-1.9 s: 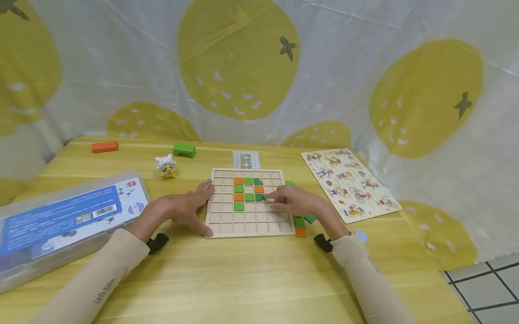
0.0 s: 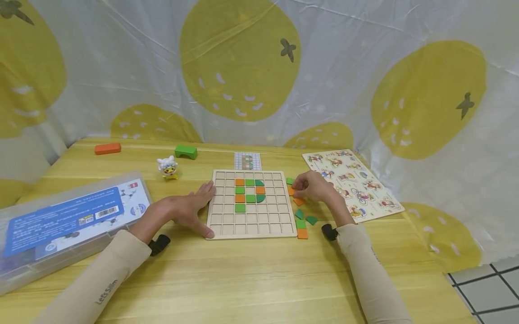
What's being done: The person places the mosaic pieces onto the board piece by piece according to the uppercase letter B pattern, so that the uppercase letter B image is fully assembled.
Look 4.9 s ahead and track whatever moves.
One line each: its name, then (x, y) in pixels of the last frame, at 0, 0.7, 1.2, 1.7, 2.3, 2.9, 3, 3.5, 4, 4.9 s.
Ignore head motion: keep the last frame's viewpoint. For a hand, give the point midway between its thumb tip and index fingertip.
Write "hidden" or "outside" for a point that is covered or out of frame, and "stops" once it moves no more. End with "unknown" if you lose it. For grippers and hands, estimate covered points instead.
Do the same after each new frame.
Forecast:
orange square tile: (292, 192) (257, 206) (251, 207) stops
dark green quarter-circle tile: (299, 214) hidden hidden (299, 213) (293, 208) (264, 209) stops
right hand: (288, 195) (254, 202) (249, 203) (295, 212) (287, 209) (257, 207) (256, 207) (255, 206) (265, 200) (286, 184)

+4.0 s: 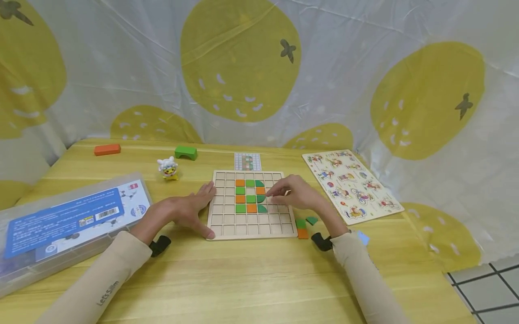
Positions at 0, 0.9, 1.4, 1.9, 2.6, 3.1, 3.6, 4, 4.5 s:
light green square tile: (291, 182) (290, 182) (287, 189) (264, 216) stops
dark green quarter-circle tile: (311, 221) (311, 221) (311, 221) (311, 221) hidden hidden (307, 209) (306, 210) (269, 226)
light green square tile: (301, 224) (301, 224) (301, 224) (301, 224) (302, 226) (300, 215) stops
orange square tile: (302, 234) (302, 234) (302, 234) (302, 234) (302, 234) (300, 222) stops
right hand: (265, 200) (286, 184) (281, 187) (259, 215) (289, 223) (296, 222) (303, 212) (302, 213) (263, 227)

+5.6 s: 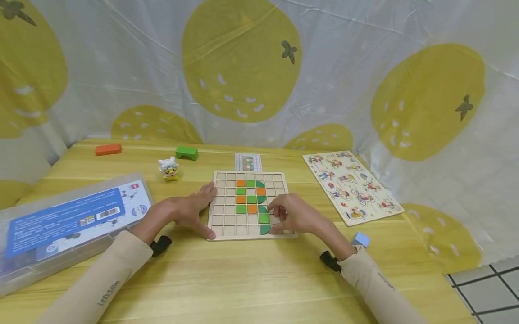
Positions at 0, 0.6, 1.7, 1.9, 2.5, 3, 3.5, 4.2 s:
orange square tile: (299, 200) (299, 200) (299, 200) (299, 200) (298, 201) (258, 223) (253, 230) (254, 230)
right hand: (263, 222) (261, 230) (293, 205) (296, 201) (296, 201) (257, 220) (251, 228) (295, 215)

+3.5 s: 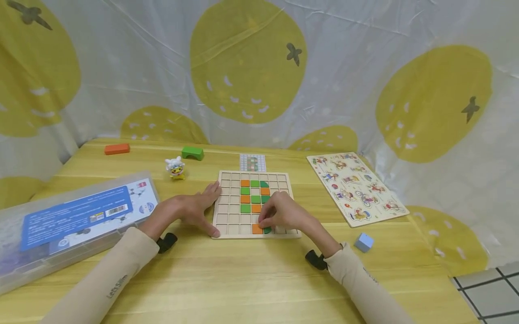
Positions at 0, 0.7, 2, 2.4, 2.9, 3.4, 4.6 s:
light green square tile: hidden (301, 213) (246, 228) stops
orange square tile: (304, 223) (304, 223) (304, 223) (304, 223) (304, 223) (304, 222) (246, 218)
right hand: (255, 227) (299, 216) (241, 227) (241, 228) (276, 221) (301, 224) (242, 217)

